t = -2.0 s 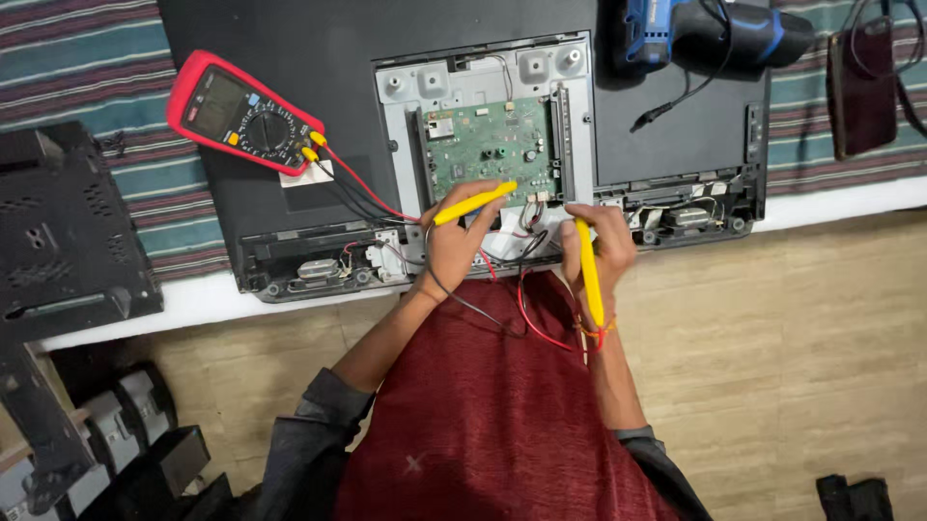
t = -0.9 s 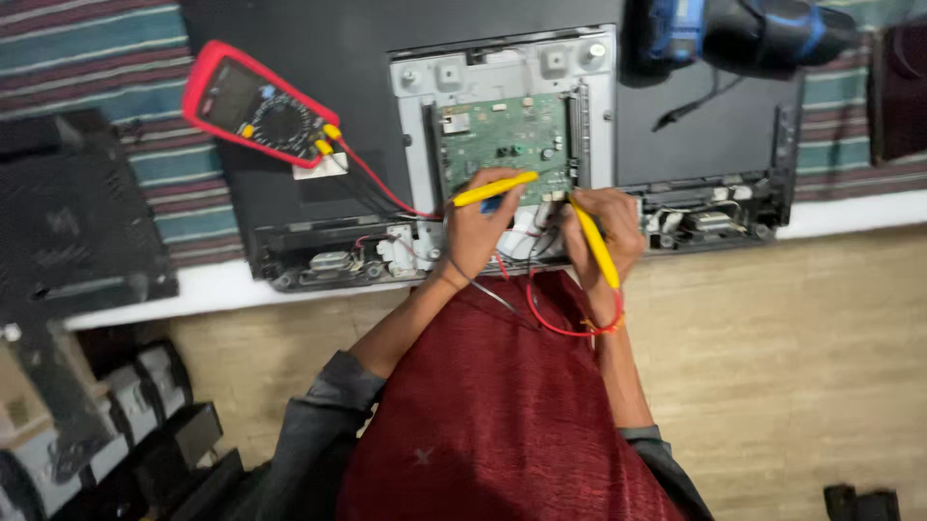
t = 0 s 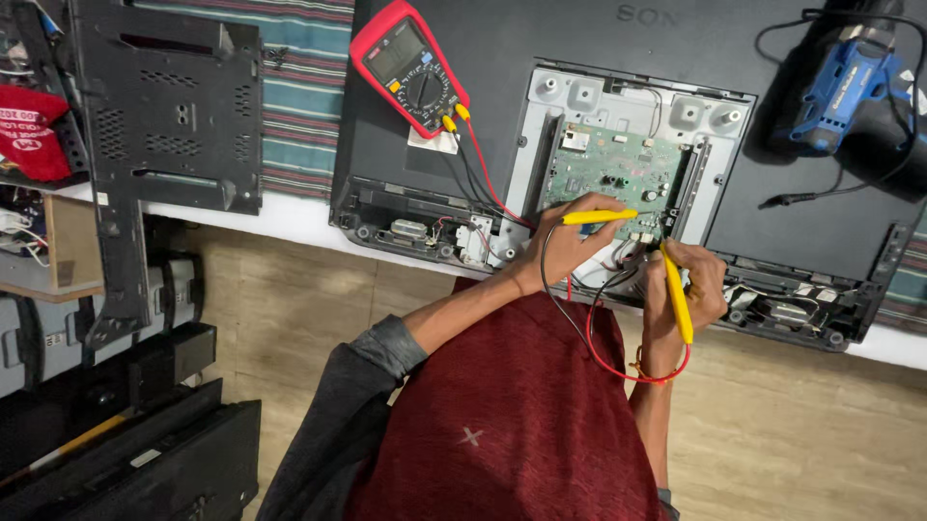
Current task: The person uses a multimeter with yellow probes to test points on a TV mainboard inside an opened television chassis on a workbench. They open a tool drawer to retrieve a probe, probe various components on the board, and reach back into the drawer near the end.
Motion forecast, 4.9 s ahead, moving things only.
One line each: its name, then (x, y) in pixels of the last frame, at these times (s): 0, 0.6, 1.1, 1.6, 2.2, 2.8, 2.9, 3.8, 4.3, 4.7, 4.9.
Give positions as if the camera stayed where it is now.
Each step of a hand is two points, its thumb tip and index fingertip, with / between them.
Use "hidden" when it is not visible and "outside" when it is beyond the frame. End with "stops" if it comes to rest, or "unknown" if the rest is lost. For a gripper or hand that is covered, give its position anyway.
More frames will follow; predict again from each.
yellow probe with black lead: (601, 216) (595, 215) (576, 211) (579, 211) (575, 215) (512, 175) (513, 176) (506, 174) (556, 201) (585, 211) (584, 213)
yellow probe with red lead: (678, 294) (673, 294) (665, 302) (663, 303) (670, 253) (663, 298) (654, 301) (653, 287) (649, 285) stops
left hand: (619, 225)/(617, 203) (613, 224)/(612, 207) (600, 221)/(597, 206) (603, 220)/(600, 208) (599, 216)/(596, 199) (539, 169)/(532, 157) (538, 168)/(530, 156) (533, 168)/(525, 158) (584, 206)/(577, 189) (608, 216)/(603, 202) (607, 218)/(602, 203)
right hand: (658, 252)/(670, 249) (657, 254)/(669, 250) (655, 258)/(666, 256) (653, 256)/(667, 252) (648, 213)/(661, 203) (652, 260)/(669, 253) (644, 260)/(659, 257) (640, 245)/(652, 239) stops

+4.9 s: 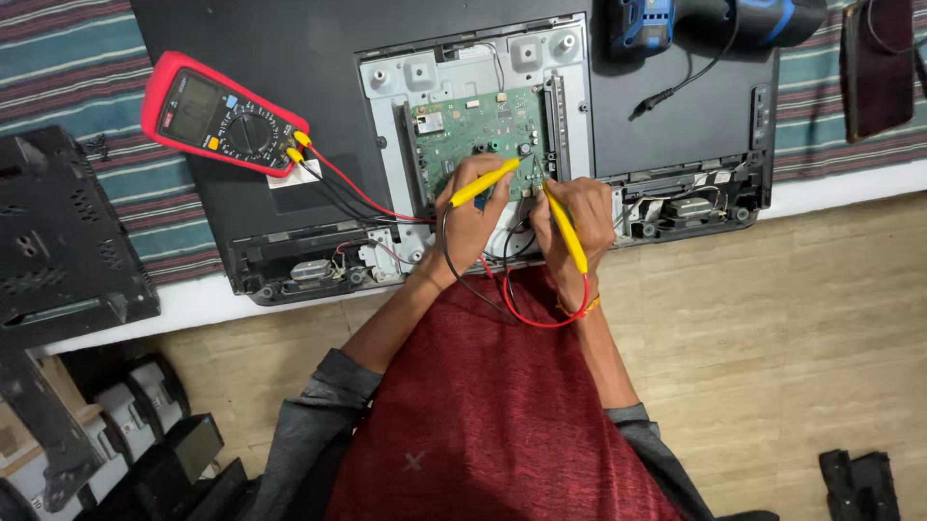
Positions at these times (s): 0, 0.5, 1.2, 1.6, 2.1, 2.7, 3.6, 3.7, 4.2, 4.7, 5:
yellow probe with black lead: (485, 181) (483, 174) (497, 164) (409, 178) (402, 177) (403, 176) (420, 168) (417, 170) (443, 191) (475, 198) (473, 197)
yellow probe with red lead: (566, 230) (566, 228) (566, 227) (577, 234) (571, 253) (563, 241) (584, 234) (582, 236) (576, 246) stops
left hand: (508, 177)/(497, 165) (507, 170)/(497, 157) (515, 167)/(510, 151) (429, 159)/(414, 150) (423, 159)/(407, 152) (424, 159)/(407, 150) (435, 148)/(423, 143) (434, 151)/(421, 145) (472, 179)/(456, 169) (502, 193)/(489, 180) (501, 192)/(489, 180)
right hand: (544, 193)/(552, 184) (543, 193)/(551, 184) (544, 193)/(550, 181) (553, 195)/(562, 192) (550, 210)/(560, 206) (545, 204)/(550, 190) (557, 199)/(565, 190) (552, 201)/(562, 192) (549, 205)/(558, 199) stops

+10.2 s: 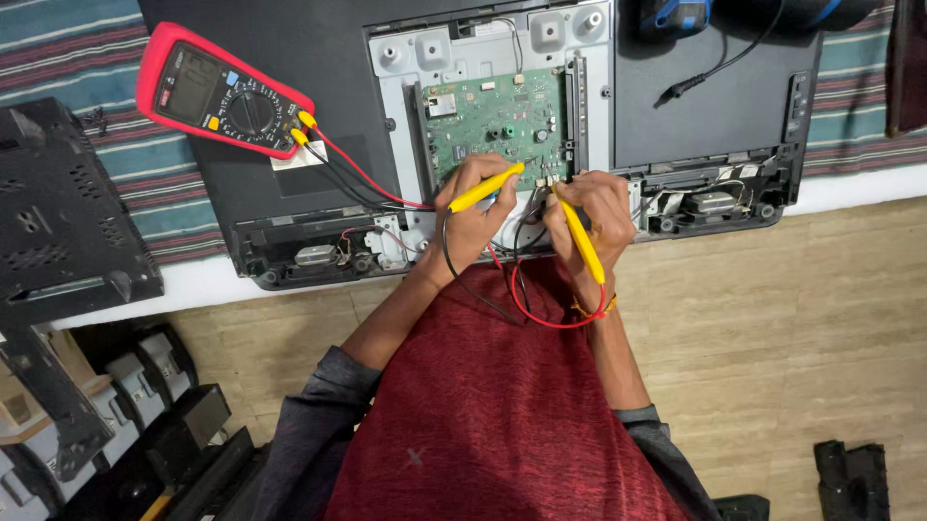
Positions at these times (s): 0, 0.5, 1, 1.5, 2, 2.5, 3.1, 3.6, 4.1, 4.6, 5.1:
yellow probe with black lead: (487, 187) (483, 187) (491, 184) (454, 193) (444, 193) (440, 189) (486, 182) stops
left hand: (513, 177)/(501, 168) (511, 177)/(499, 168) (517, 173)/(506, 161) (481, 173)/(468, 166) (475, 175)/(460, 170) (471, 174)/(457, 171) (516, 178)/(503, 164) stops

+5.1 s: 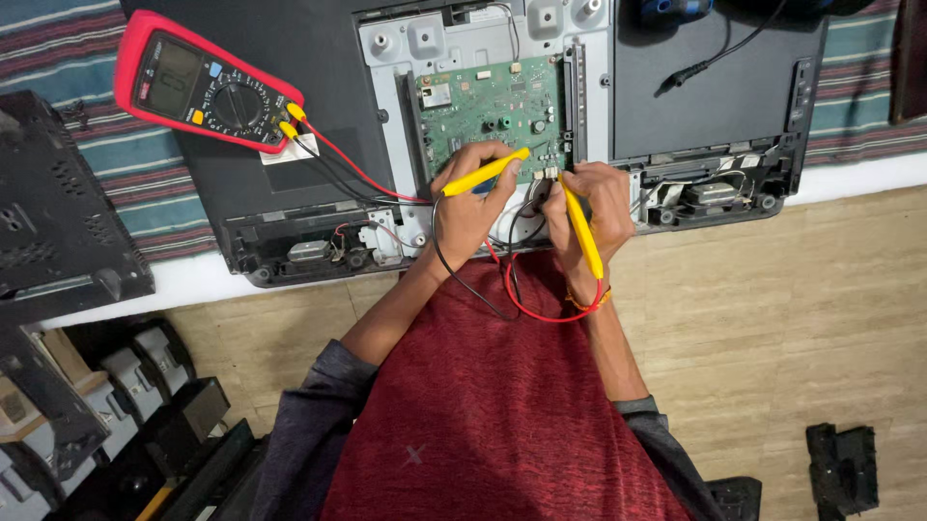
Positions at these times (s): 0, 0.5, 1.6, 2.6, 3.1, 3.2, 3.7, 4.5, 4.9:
yellow probe with black lead: (485, 172) (486, 172) (486, 164) (519, 102) stops
left hand: (514, 166)/(503, 152) (515, 165)/(502, 152) (517, 157)/(506, 145) (541, 128)/(530, 98) (545, 121)/(531, 101) stops

